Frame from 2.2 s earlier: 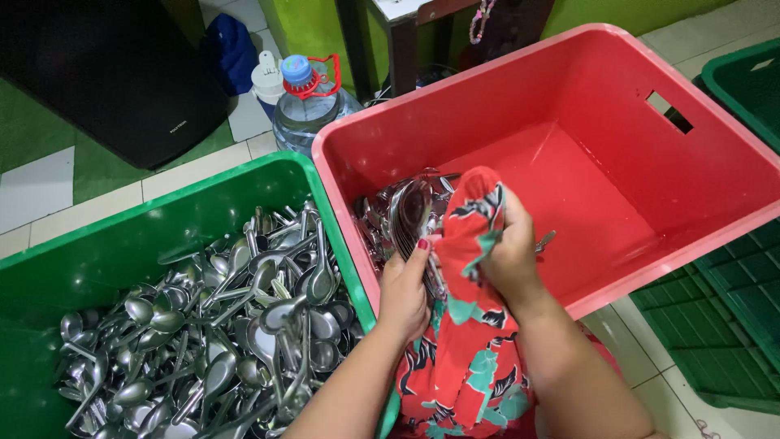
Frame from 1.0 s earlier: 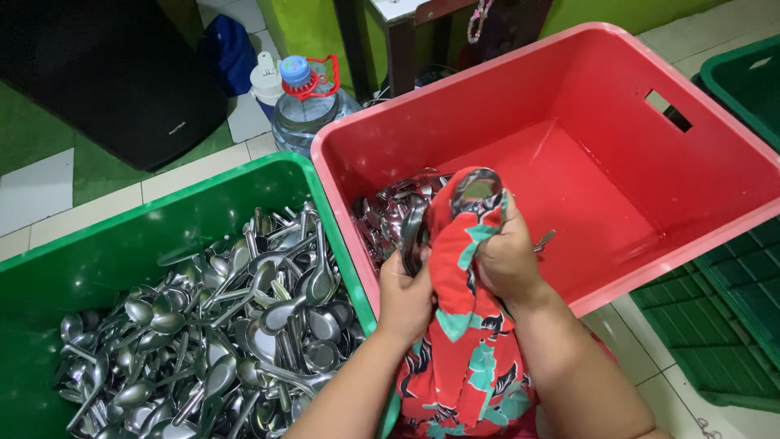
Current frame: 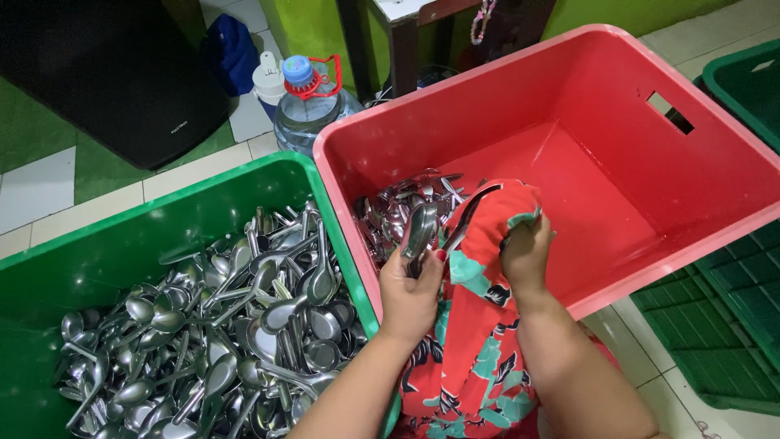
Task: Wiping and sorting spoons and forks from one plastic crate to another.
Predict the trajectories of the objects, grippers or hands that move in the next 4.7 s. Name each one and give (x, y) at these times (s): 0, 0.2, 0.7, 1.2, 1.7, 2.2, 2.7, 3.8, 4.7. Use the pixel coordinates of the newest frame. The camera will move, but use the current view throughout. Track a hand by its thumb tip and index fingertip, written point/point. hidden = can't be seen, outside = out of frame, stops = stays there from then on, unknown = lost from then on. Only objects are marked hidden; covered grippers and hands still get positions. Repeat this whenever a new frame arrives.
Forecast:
red floral cloth: (475, 320) (473, 319) (461, 328) (471, 320) (461, 320) (457, 339) (469, 317) (471, 318) (475, 313)
bunch of steel spoons: (418, 235) (417, 236) (412, 242) (414, 242) (403, 237) (417, 215) (425, 225) stops
steel serving spoon: (469, 212) (466, 205) (465, 193) (506, 173) (491, 170) (307, 288) (310, 382) stops
left hand: (439, 248)/(435, 263) (439, 247)/(437, 258) (429, 256)/(430, 256) (449, 256)/(439, 264) (434, 243)/(432, 255) (428, 255)/(435, 262) (438, 255)/(448, 262) (444, 250)/(449, 253) (437, 250)/(434, 265)
right hand: (515, 218)/(511, 224) (503, 221)/(500, 225) (460, 238)/(456, 246) (479, 211)/(481, 222) (442, 238)/(443, 220) (410, 257)/(414, 245) (442, 228)/(454, 206) (471, 206)/(479, 212) (487, 192)/(489, 178)

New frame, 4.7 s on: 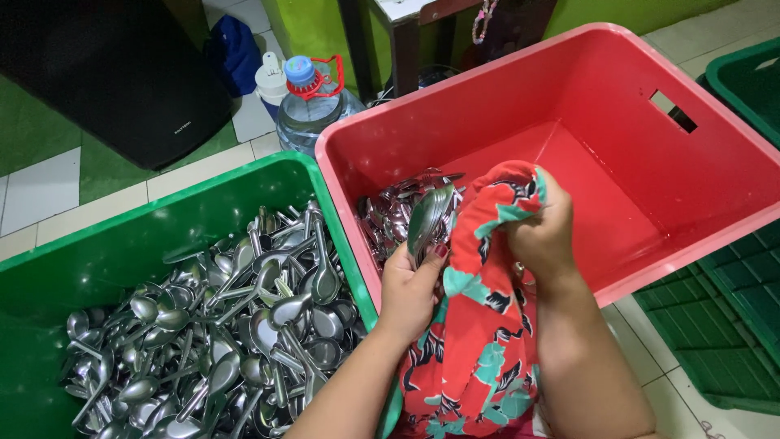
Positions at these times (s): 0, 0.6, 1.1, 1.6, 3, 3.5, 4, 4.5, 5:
red floral cloth: (478, 312) (475, 319) (463, 333) (470, 322) (471, 317) (479, 318) (465, 318) (473, 314) (479, 318)
bunch of steel spoons: (428, 224) (419, 228) (422, 228) (428, 232) (428, 244) (444, 238) (419, 233) (429, 232) (433, 236)
steel serving spoon: (479, 191) (477, 196) (465, 188) (500, 174) (317, 382) stops
steel serving spoon: hidden hidden hidden hidden hidden hidden (462, 194) (479, 188) (470, 209)
left hand: (440, 249)/(437, 265) (436, 252)/(438, 267) (438, 254)/(443, 247) (448, 247)/(440, 263) (448, 264)/(457, 279) (457, 262)/(463, 267) (445, 249)/(448, 251) (444, 246)/(455, 250) (441, 262)/(450, 264)
right hand: (490, 191)/(492, 177) (506, 215)/(528, 214) (455, 233)/(448, 234) (468, 222)/(495, 216) (439, 239)/(450, 210) (481, 184)/(486, 200) (448, 235)/(447, 193) (465, 203)/(481, 180) (519, 209)/(514, 215)

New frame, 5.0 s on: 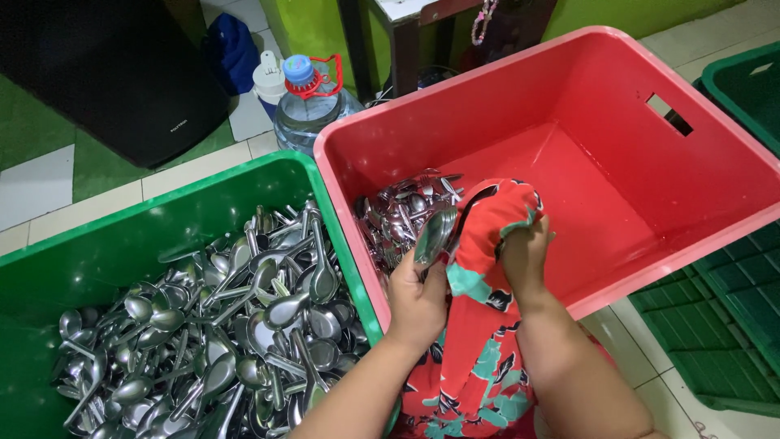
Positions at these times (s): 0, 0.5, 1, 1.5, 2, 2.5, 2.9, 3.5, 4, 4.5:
red floral cloth: (478, 320) (460, 331) (472, 318) (461, 323) (457, 336) (468, 317) (475, 317) (466, 317) (473, 313) (475, 318)
bunch of steel spoons: (433, 237) (419, 234) (411, 237) (404, 237) (417, 220) (428, 233) (436, 241) (416, 235) (429, 233) (429, 236)
steel serving spoon: (469, 210) (460, 192) (515, 176) (494, 169) (317, 280) (221, 381) stops
steel serving spoon: hidden hidden hidden hidden hidden hidden hidden (466, 191) (489, 187) (477, 189)
left hand: (441, 263)/(450, 265) (437, 252)/(439, 242) (440, 251)/(431, 264) (437, 250)/(425, 261) (425, 260)/(442, 269) (441, 256)/(449, 272) (453, 262)/(451, 271) (438, 246)/(436, 258) (440, 248)/(439, 269) (440, 251)/(442, 266)
right hand: (518, 211)/(513, 216) (447, 241)/(440, 230) (505, 213)/(504, 223) (449, 230)/(468, 233) (410, 253)/(425, 239) (454, 208)/(459, 202) (494, 184)/(484, 208) (445, 221)/(455, 196) (474, 206)/(490, 179) (502, 194)/(494, 214)

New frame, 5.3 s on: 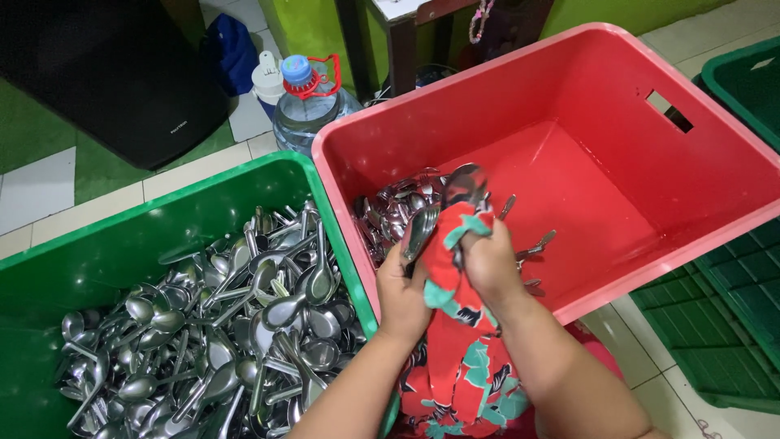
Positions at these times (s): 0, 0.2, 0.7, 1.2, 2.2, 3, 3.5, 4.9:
red floral cloth: (459, 329) (473, 317) (458, 320) (456, 335) (470, 317) (461, 316) (474, 312) (472, 318)
steel serving spoon: (464, 185) (507, 166) (490, 165) (366, 198) (266, 260) stops
steel serving spoon: hidden hidden hidden hidden hidden (467, 194) hidden (512, 172)
left hand: (432, 251)/(436, 243) (438, 252)/(435, 260) (437, 245)/(434, 259) (429, 264)/(428, 251) (456, 254)/(450, 266) (435, 246)/(435, 264) (435, 250)/(435, 269) (443, 254)/(438, 265)
right hand: (455, 231)/(451, 241) (486, 205)/(483, 218) (438, 243)/(450, 232) (413, 247)/(416, 238) (469, 194)/(467, 211) (444, 228)/(459, 201) (481, 188)/(485, 184) (501, 214)/(500, 219)

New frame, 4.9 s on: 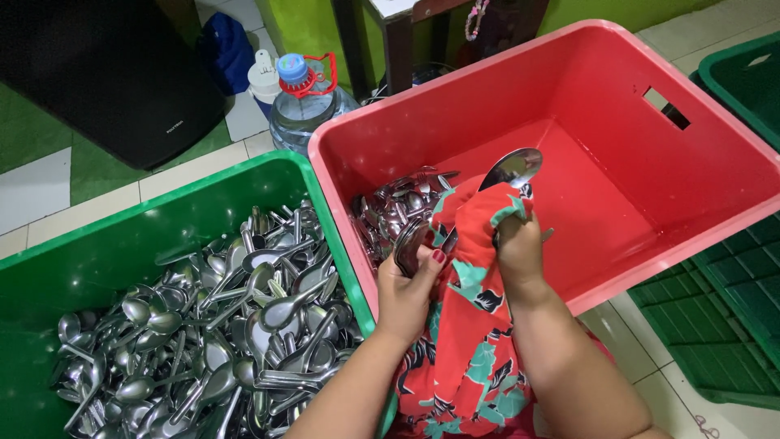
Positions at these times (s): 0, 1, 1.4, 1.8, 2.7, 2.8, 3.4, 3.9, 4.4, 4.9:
red floral cloth: (470, 317) (455, 335) (467, 314) (465, 321) (460, 318) (460, 316) (472, 314) (458, 325) (469, 317) (464, 318)
bunch of steel spoons: (409, 246) (410, 233) (424, 220) (420, 239) (411, 245) (408, 243) (413, 245) (403, 245) (400, 245) (397, 245)
steel serving spoon: (511, 171) (353, 195) (272, 417) stops
steel serving spoon: hidden hidden hidden hidden (467, 192) (472, 189) (466, 190) (462, 190) (503, 168) (498, 169)
left hand: (442, 254)/(436, 265) (408, 263)/(432, 262) (423, 245)/(434, 260) (443, 250)/(444, 263) (433, 249)/(431, 269) (432, 249)/(431, 270) (434, 252)/(436, 269) (422, 244)/(426, 261) (431, 252)/(432, 261) (437, 247)/(433, 257)
right hand: (499, 213)/(498, 218) (416, 244)/(415, 241) (454, 220)/(466, 194) (441, 208)/(450, 211) (446, 202)/(455, 207) (453, 209)/(465, 198) (487, 193)/(484, 205) (450, 214)/(440, 219) (487, 208)/(489, 221) (492, 205)/(480, 202)

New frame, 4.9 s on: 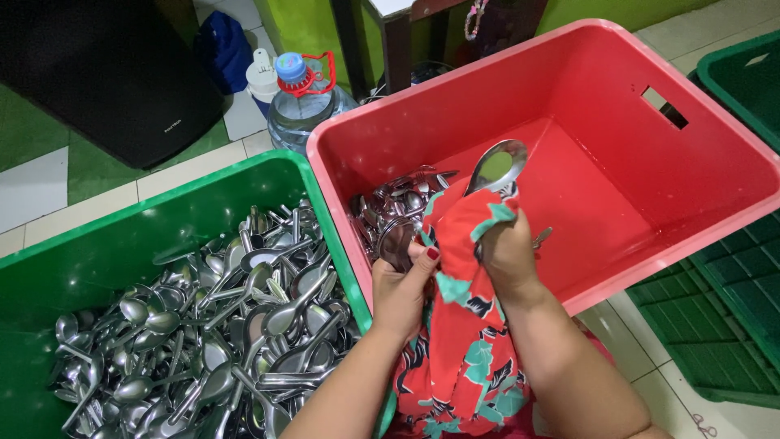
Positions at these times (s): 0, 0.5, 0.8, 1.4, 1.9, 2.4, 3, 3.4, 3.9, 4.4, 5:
red floral cloth: (463, 317) (454, 327) (451, 332) (463, 319) (461, 316) (466, 310) (473, 316) (457, 323) (469, 317) (462, 319) (450, 336)
bunch of steel spoons: (396, 244) (399, 233) (406, 221) (413, 240) (411, 249) (411, 247) (413, 254) (406, 253) (398, 246) (400, 246) (404, 225)
steel serving spoon: (497, 168) (458, 151) (412, 218) (303, 377) stops
steel serving spoon: hidden hidden hidden hidden (467, 189) (484, 188) (461, 209) (457, 190) (509, 168) (497, 167) (313, 269)
left hand: (436, 246)/(432, 256) (421, 250)/(425, 254) (410, 242)/(422, 249) (450, 248)/(443, 262) (440, 249)/(441, 261) (438, 246)/(433, 268) (434, 245)/(433, 265) (419, 245)/(422, 266) (437, 254)/(434, 256) (440, 249)/(436, 255) (419, 248)/(429, 249)
right hand: (491, 204)/(479, 201) (435, 235)/(455, 192) (405, 254)/(419, 229) (434, 214)/(437, 213) (453, 226)/(454, 202) (460, 220)/(480, 175) (516, 203)/(506, 208) (459, 225)/(462, 223) (502, 200)/(491, 209) (484, 214)/(494, 215) (403, 258)/(415, 251)

